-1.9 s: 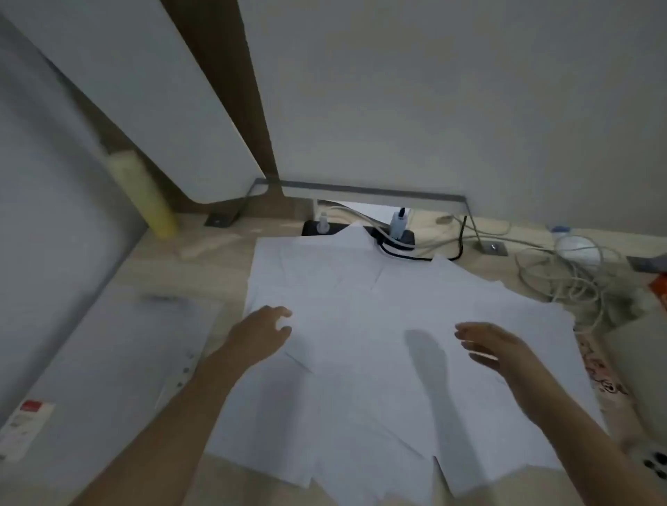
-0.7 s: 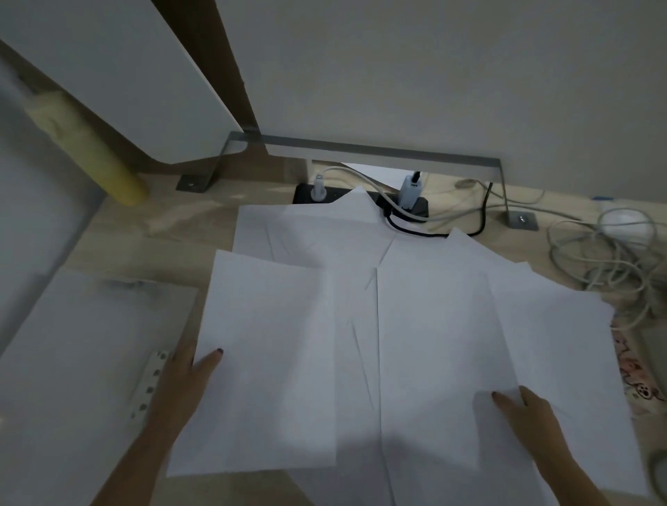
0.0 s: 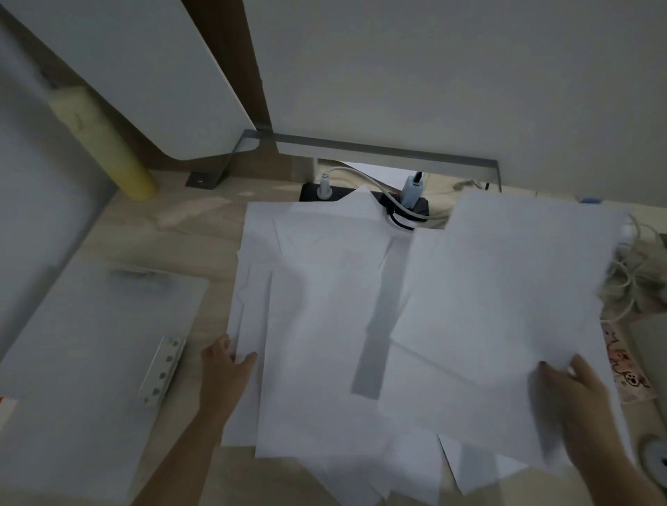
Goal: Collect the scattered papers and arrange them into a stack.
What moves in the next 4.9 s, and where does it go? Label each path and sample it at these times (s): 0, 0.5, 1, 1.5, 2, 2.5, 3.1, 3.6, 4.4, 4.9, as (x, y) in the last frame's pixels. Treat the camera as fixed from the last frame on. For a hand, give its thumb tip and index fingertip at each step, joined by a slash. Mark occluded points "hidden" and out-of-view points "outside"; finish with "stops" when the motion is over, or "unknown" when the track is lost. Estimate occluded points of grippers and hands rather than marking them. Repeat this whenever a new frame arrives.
stack of white paper sheets: (307, 360) (323, 367) (305, 372) (293, 373) (266, 376) (278, 370) (285, 368) (262, 369) (279, 365) (320, 387)
left hand: (259, 353)/(231, 339) (259, 345)/(256, 347) (246, 369)/(248, 364) (234, 371)/(231, 365) (219, 369)/(214, 353) (235, 345)/(213, 329) (241, 366)/(242, 356) (215, 368)/(208, 353) (221, 357)/(219, 339) (286, 364)/(284, 347)
right hand: (540, 371)/(542, 370) (379, 382)/(390, 369) (420, 368)/(454, 369) (407, 360)/(403, 365) (457, 362)/(452, 349) (364, 342)/(379, 322) (325, 356)/(334, 350) (382, 386)/(384, 393) (394, 383)/(383, 371) (350, 405)/(352, 390)

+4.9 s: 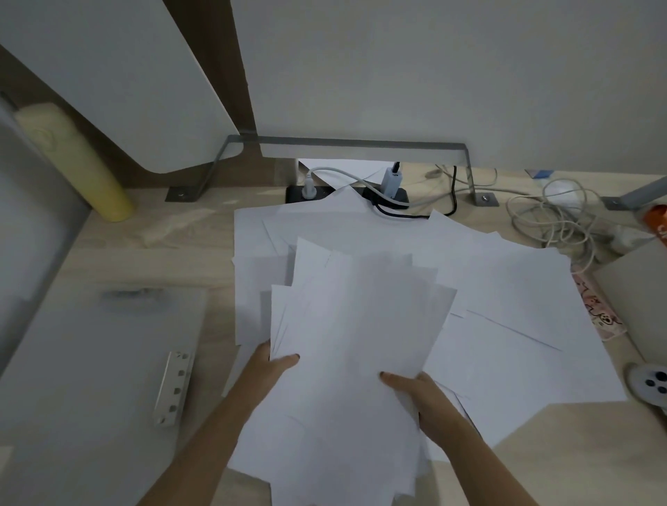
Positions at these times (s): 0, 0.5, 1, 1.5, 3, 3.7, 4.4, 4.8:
stack of white paper sheets: (344, 370) (367, 263) (350, 232) (337, 300) (365, 269) (363, 291) (399, 345) (491, 387)
left hand: (307, 354)/(300, 340) (288, 298)/(288, 291) (272, 223)/(274, 203) (276, 274)/(275, 271) (303, 278)/(310, 257) (306, 285)/(309, 261) (337, 311)/(345, 312) (425, 356)/(423, 373)
right hand: (378, 379)/(372, 370) (407, 315)/(389, 297) (399, 260)/(394, 230) (389, 285)/(386, 265) (411, 281)/(409, 263) (412, 301)/(406, 290) (454, 330)/(448, 337) (543, 374)/(541, 389)

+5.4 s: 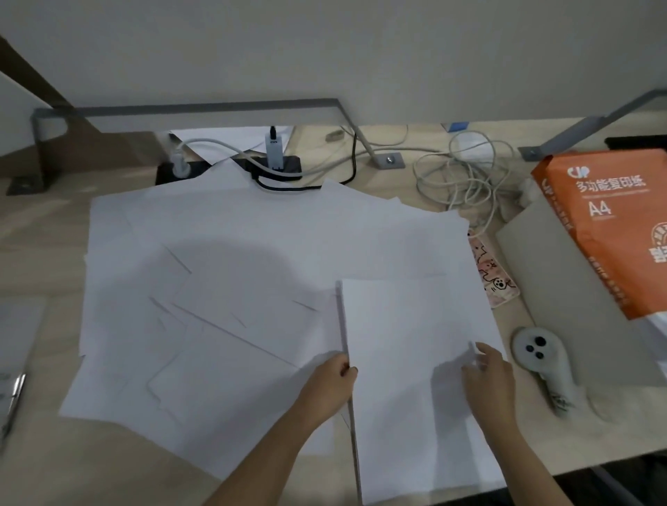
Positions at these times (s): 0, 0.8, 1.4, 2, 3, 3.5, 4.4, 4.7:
stack of white paper sheets: (415, 381) (403, 348) stops
stack of white paper sheets: hidden (243, 292) (257, 275) (254, 266) (147, 309) (150, 306) (112, 290) outside
left hand: (354, 367)/(355, 379) (184, 294)/(183, 299) (211, 302)/(172, 291) (229, 274)/(227, 273) (108, 350)/(109, 346) (98, 341)/(82, 332) (56, 334)/(58, 328) outside
right hand: (468, 369)/(475, 345) (254, 326)/(276, 282) (276, 312)/(285, 283) (278, 310)/(281, 285) (291, 333)/(289, 288) (274, 407)/(245, 391) (270, 351)/(270, 339) (223, 304)/(262, 297)

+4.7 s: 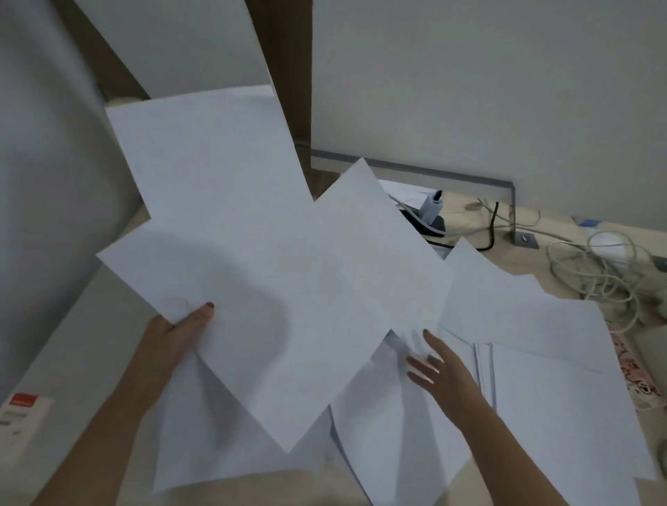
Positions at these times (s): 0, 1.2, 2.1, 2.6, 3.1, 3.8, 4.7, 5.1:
stack of white paper sheets: (266, 266) (290, 326) (307, 311) (307, 358) (320, 369) (308, 382) (369, 257) (358, 303)
left hand: (211, 306)/(216, 302) (231, 323)/(231, 325) (234, 335)/(240, 325) (251, 337)/(250, 327) (249, 390)/(255, 372) (278, 358)/(277, 339) (295, 273)/(289, 252) (287, 290)/(297, 268)
right hand: (419, 334)/(423, 335) (329, 381)/(322, 372) (353, 266)/(351, 275) (338, 334)/(353, 322) (379, 324)/(377, 321) (360, 369)/(373, 362) (418, 299)/(420, 262) (400, 303)/(407, 274)

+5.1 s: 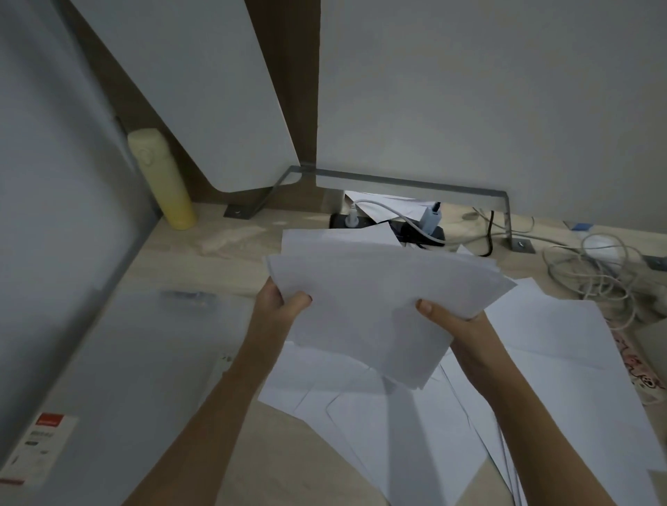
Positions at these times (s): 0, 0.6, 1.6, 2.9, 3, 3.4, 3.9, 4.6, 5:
stack of white paper sheets: (375, 308) (398, 326) (593, 461) (560, 431) stops
bunch of white paper sheets: hidden hidden hidden hidden hidden hidden (434, 307) (440, 303) (449, 307)
left hand: (308, 298)/(316, 277) (340, 338)/(340, 325) (524, 415)/(530, 430) (449, 393)/(430, 370) (400, 381)/(383, 361) (333, 339)/(318, 323) (404, 316)/(398, 315) (425, 302)/(420, 308) (423, 292)/(417, 301)
right hand: (414, 306)/(419, 279) (418, 359)/(419, 329) (632, 445)/(628, 459) (556, 401)/(553, 378) (514, 385)/(509, 360) (407, 346)/(418, 317) (451, 359)/(452, 338) (473, 347)/(469, 339) (484, 377)/(485, 341)

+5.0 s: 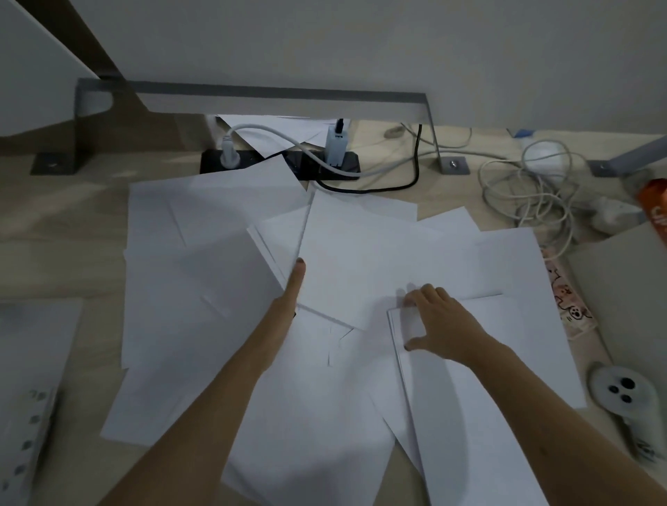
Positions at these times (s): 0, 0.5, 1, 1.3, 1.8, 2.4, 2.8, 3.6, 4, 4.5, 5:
bunch of white paper sheets: (349, 271) (355, 288) (204, 310) (215, 317) (217, 317) (205, 311) (201, 306) (236, 399) (251, 390) (205, 370) (210, 381)
left hand: (307, 260)/(313, 265) (320, 304)/(315, 301) (167, 343)/(158, 349) (165, 363)/(170, 357) (203, 394)/(207, 375) (197, 406)/(202, 382) (183, 392)/(190, 376) (179, 389)/(191, 379) (141, 368)/(165, 362) (114, 363)/(151, 372) (153, 376)/(159, 369)
right hand: (398, 344)/(402, 299) (415, 315)/(413, 301) (424, 310)/(423, 291) (351, 329)/(365, 308) (288, 313)/(308, 308) (225, 306)/(243, 311) (235, 298)/(254, 303) (283, 381)/(293, 367) (322, 388)/(329, 380) (259, 316)/(257, 313) (301, 356)/(282, 368)

